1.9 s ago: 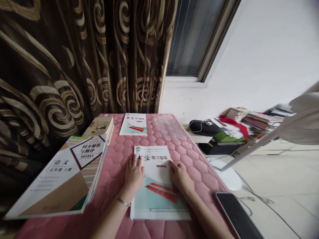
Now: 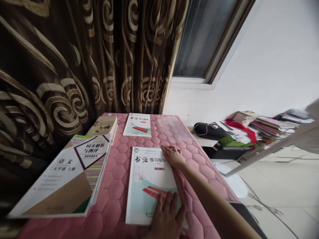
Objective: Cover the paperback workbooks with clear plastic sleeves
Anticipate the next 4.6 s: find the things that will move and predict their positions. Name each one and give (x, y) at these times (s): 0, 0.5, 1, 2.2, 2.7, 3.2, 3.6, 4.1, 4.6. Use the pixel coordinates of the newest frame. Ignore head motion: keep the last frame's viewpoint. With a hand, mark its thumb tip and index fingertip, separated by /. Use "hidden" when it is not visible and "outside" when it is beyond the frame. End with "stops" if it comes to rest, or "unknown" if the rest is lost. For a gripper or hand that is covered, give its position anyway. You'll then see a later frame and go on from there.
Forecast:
white and teal calligraphy workbook: (153, 183) (153, 183) (153, 183) (153, 183) (153, 183) (153, 183) (155, 183) (166, 146) (153, 175)
left hand: (186, 232)/(185, 204) (187, 233)/(184, 205) (169, 234)/(176, 223) outside/(173, 220) (136, 224)/(139, 208) (150, 192)/(150, 174) (151, 193)/(151, 174) (145, 165)/(145, 156) unknown
right hand: (165, 152)/(161, 146) (151, 173)/(144, 161) (142, 187)/(134, 172) (164, 204)/(159, 185) (164, 198)/(160, 182) (170, 173)/(175, 178) (166, 177)/(165, 180) (172, 144)/(168, 142) (165, 197)/(154, 192)

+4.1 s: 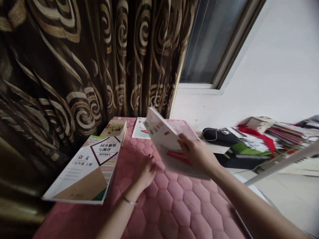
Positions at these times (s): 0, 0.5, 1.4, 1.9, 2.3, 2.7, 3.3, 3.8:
white and teal calligraphy workbook: (174, 146) (162, 176) (165, 180) stops
clear plastic sleeve: hidden hidden hidden (156, 129) (152, 134) (153, 142) hidden hidden
right hand: (181, 145)/(177, 143) (174, 197)/(163, 192) (180, 194)/(176, 199) (170, 126)/(168, 127) (162, 130)/(162, 130) (163, 136)/(160, 134) (188, 209)/(179, 192) (187, 204)/(177, 194)

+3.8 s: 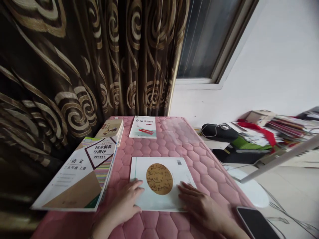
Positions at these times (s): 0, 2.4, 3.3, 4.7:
white and teal calligraphy workbook: (162, 181) (164, 198) (162, 191) (162, 194)
left hand: (137, 208)/(146, 192) (164, 229)/(165, 221) unknown
right hand: (185, 207)/(175, 196) (156, 184)/(151, 172) (140, 180)/(141, 167) (144, 158)/(145, 162)

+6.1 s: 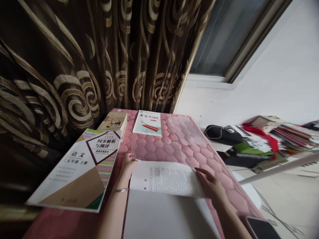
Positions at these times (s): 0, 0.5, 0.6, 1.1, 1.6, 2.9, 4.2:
white and teal calligraphy workbook: (168, 195) (168, 196) (168, 197) (168, 198) (167, 196) (166, 189) (165, 188)
left hand: (137, 163)/(134, 154) (135, 163)/(133, 154) (135, 163)/(133, 154) (135, 161)/(133, 155) (136, 155)/(135, 157) (136, 158)/(135, 158) (144, 153)/(146, 154)
right hand: (198, 171)/(195, 171) (199, 177)/(195, 176) (198, 178)/(195, 177) (199, 183)/(196, 183) (196, 177)/(192, 177) (187, 161)/(186, 161) (188, 163)/(183, 162)

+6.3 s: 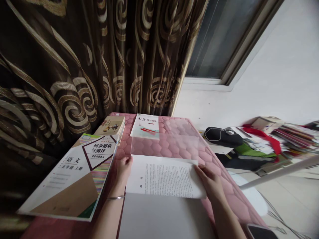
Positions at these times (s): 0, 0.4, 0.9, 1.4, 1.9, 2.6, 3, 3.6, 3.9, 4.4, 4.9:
clear plastic sleeve: (164, 147) (164, 147) (163, 147) (161, 151) (157, 151) (156, 152) (156, 152) (157, 149) (158, 149) (160, 147) (161, 146)
right hand: (195, 166)/(194, 168) (195, 166)/(194, 168) (195, 165)/(195, 162) (190, 166)/(189, 164) (172, 169)/(168, 170) (154, 163)/(148, 158) (140, 157)/(139, 157) (171, 153)/(168, 149) (184, 158)/(186, 154) (183, 157)/(185, 154) (188, 161)/(188, 165)

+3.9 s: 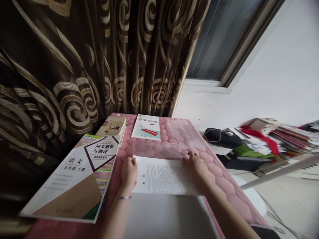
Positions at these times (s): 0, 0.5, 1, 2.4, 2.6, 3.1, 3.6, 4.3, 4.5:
white and teal calligraphy workbook: (164, 195) (165, 194) (165, 193) (165, 193) (166, 192) (166, 189) (166, 187) stops
right hand: (186, 158)/(188, 155) (185, 158)/(187, 155) (190, 161)/(190, 166) (190, 165)/(191, 175) (191, 164)/(191, 172) (192, 166)/(192, 172) (194, 162)/(195, 169) stops

